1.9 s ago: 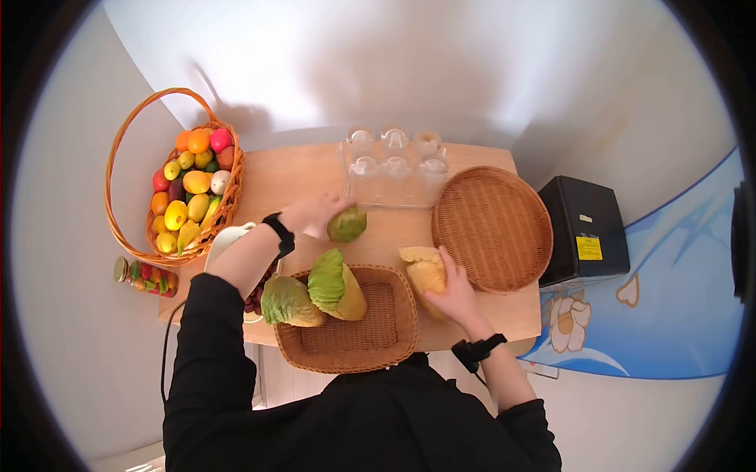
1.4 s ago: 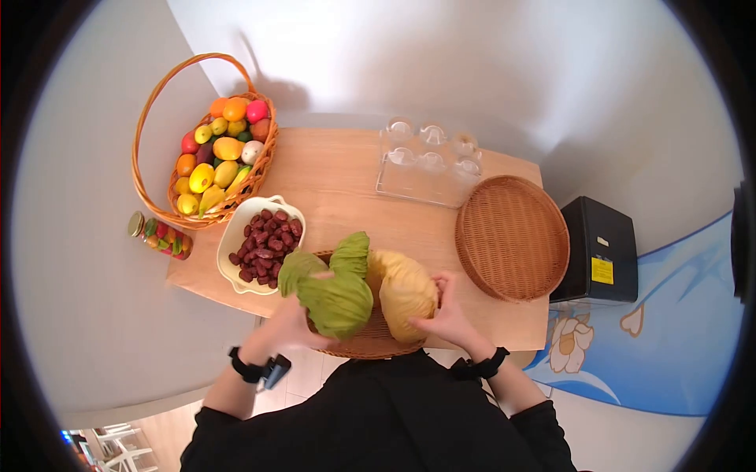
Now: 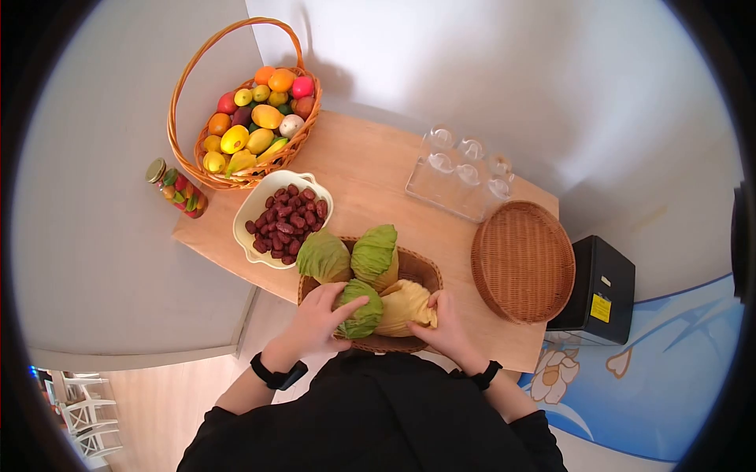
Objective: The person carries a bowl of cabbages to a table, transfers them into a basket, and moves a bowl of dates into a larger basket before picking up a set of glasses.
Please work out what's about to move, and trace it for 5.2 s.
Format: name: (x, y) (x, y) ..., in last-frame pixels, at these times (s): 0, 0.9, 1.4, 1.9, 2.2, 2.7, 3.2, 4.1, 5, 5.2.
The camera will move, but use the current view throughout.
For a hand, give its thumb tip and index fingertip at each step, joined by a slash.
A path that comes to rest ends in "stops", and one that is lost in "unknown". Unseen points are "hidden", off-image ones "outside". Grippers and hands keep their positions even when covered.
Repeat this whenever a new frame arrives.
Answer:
green napa cabbage: (376, 256) (376, 256) (378, 262) (382, 262) (378, 258) (383, 256) (384, 261) (390, 263) stops
left hand: (346, 342)/(368, 298) (330, 274)/(315, 229) (337, 276)/(329, 236) (339, 273)/(316, 238) (342, 276)/(315, 248) (328, 287)/(312, 256) (351, 332)/(348, 290) (324, 290)/(318, 262) (346, 338)/(357, 291) (346, 337)/(355, 291)
right hand: (413, 325)/(433, 304) (403, 280)/(403, 238) (378, 278)/(381, 245) (385, 282)/(382, 240) (382, 283)/(370, 246) (392, 286)/(388, 224) (393, 292)/(395, 230) (448, 291)/(445, 276) (427, 328)/(435, 295) (414, 333)/(429, 295)

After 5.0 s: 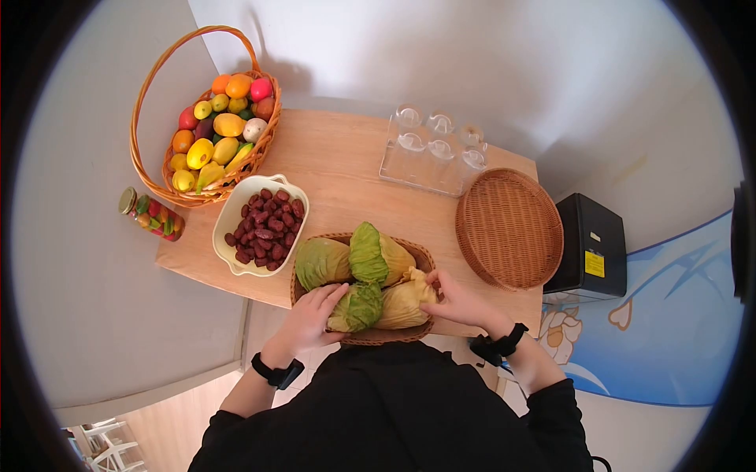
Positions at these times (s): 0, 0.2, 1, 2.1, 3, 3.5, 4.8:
green napa cabbage: (356, 307) (354, 307) (339, 305) (346, 307) (355, 306) (356, 312) (352, 305)
yellow napa cabbage: (405, 301) (401, 300) (401, 301) (394, 304) (421, 289) (421, 289) (398, 302)
left hand: (344, 334)/(346, 285) (343, 334)/(344, 286) (336, 334)/(322, 285) (339, 334)/(331, 289) (347, 334)/(337, 292) (345, 338)/(335, 293) (341, 333)/(328, 294)
right hand: (423, 311)/(425, 276) (411, 317)/(419, 277) (419, 330)/(412, 301) (415, 321)/(397, 280) (370, 328)/(366, 284) (377, 294)/(382, 277) (417, 328)/(404, 278)

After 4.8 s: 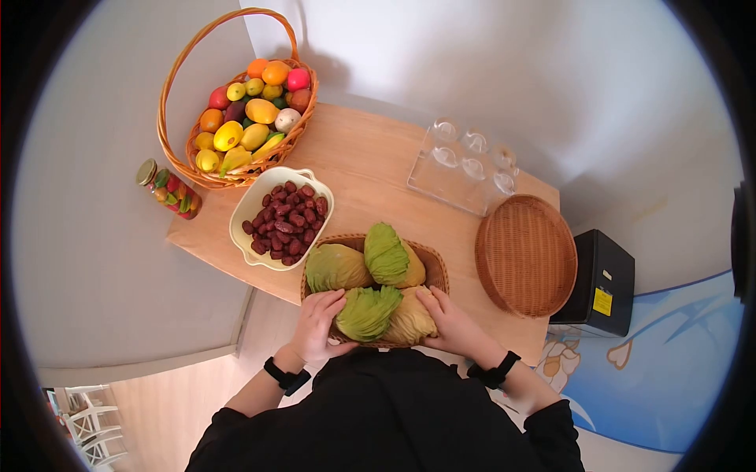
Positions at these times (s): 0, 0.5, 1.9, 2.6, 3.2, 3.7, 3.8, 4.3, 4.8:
pale green napa cabbage: (337, 268) (342, 271) (373, 273) (363, 272) (361, 272) (359, 265) (357, 267) stops
green napa cabbage: (392, 256) (386, 256) (419, 263) stops
left hand: (350, 338)/(344, 299) (323, 291)/(342, 248) (354, 292)/(376, 247) (353, 295)/(355, 251) (347, 296)/(354, 252) (349, 290)/(345, 246) (342, 290)/(339, 253) (308, 306)/(300, 289) (297, 280)/(301, 278)
right hand: (425, 342)/(421, 292) (403, 281)/(386, 239) (425, 283)/(426, 235) (427, 286)/(441, 249) (433, 336)/(438, 297) (447, 327)/(444, 300) (447, 327)/(448, 300) (432, 322)/(437, 310) (452, 310)/(458, 303)

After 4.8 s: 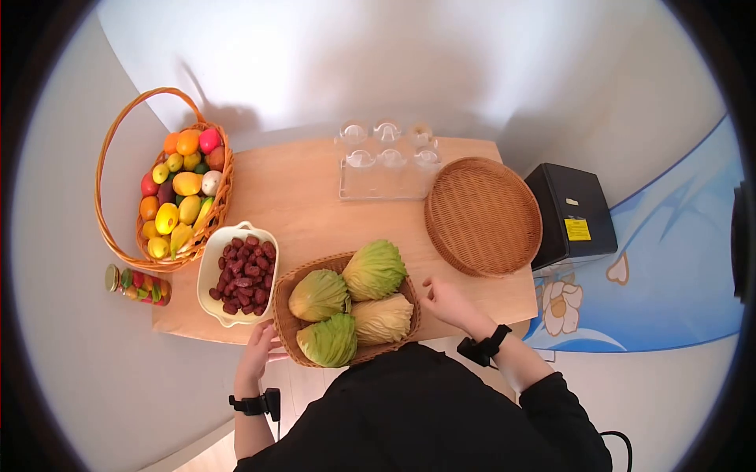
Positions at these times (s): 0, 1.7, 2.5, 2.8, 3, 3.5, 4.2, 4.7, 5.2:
pale green napa cabbage: (318, 295) outside (233, 463) (234, 458) outside outside (257, 469) outside outside
green napa cabbage: (373, 269) (232, 470) (218, 442) (219, 439) (219, 458) (215, 456) (222, 452) outside outside
green napa cabbage: (327, 340) outside outside outside outside outside outside outside outside
yellow napa cabbage: (383, 320) (271, 462) (259, 447) (260, 444) (259, 461) (255, 453) (253, 453) outside outside
rectangular wicker basket: (346, 308) outside (256, 455) (257, 451) (260, 465) (264, 465) (261, 465) outside outside
cream bowl of red dates: (239, 274) (243, 279) (465, 266) (511, 239) (509, 240) outside stops
left hand: (271, 326)/(275, 322) outside outside outside/(264, 468) outside outside outside outside outside
right hand: (423, 299)/(428, 290) (279, 292)/(268, 285) (489, 299)/(478, 282) (515, 272)/(509, 250) (500, 268)/(496, 261) (401, 320)/(394, 309) (239, 412)/(238, 405) (233, 455)/(231, 453) (218, 467)/(216, 465)

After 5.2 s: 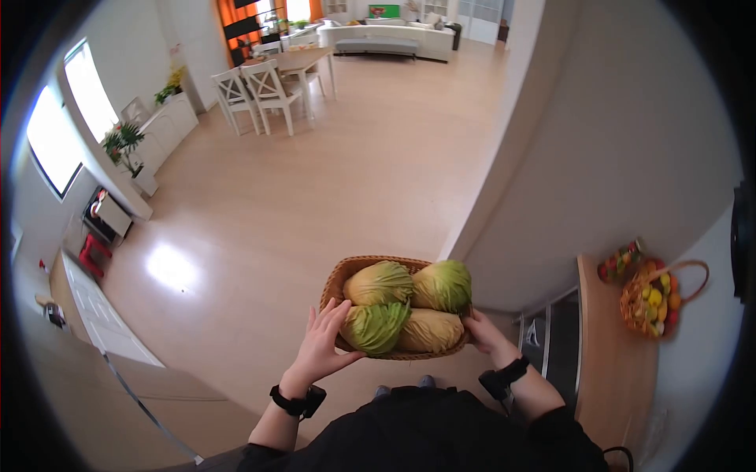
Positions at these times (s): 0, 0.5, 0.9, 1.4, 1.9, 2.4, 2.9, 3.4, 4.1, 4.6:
pale green napa cabbage: (378, 284) (385, 281) (420, 282) (414, 282) (420, 278) (450, 284) (513, 313) stops
green napa cabbage: (441, 287) (449, 288) (485, 298) (473, 315) (475, 325) (506, 328) (571, 342) stops
green napa cabbage: (374, 327) (380, 324) (393, 318) (376, 312) (390, 301) (430, 316) (509, 355) stops
yellow napa cabbage: (430, 330) (437, 333) (469, 341) (436, 355) (408, 342) (441, 349) (524, 378) stops
rectangular wicker basket: (396, 308) (403, 309) (429, 316) (417, 317) (419, 311) (449, 318) (518, 343) stops
clear rack of glasses: (635, 460) (635, 460) (635, 460) (635, 460) (635, 460) (635, 460) (635, 460) (428, 467) (440, 452) (377, 331)
left hand: (363, 356)/(350, 306) (364, 350)/(360, 302) (358, 344)/(344, 285) (361, 303)/(377, 288) (369, 270)/(397, 266) (396, 280)/(414, 286) (412, 333)/(404, 344) (469, 427)/(483, 431) (474, 408)/(478, 402) (393, 287)/(400, 289)
right hand: (457, 318)/(450, 308) (459, 326)/(451, 311) (460, 333)/(455, 318) (466, 356)/(469, 340) (435, 374)/(450, 372) (305, 413)/(320, 419) outside outside outside (345, 382)/(360, 380)

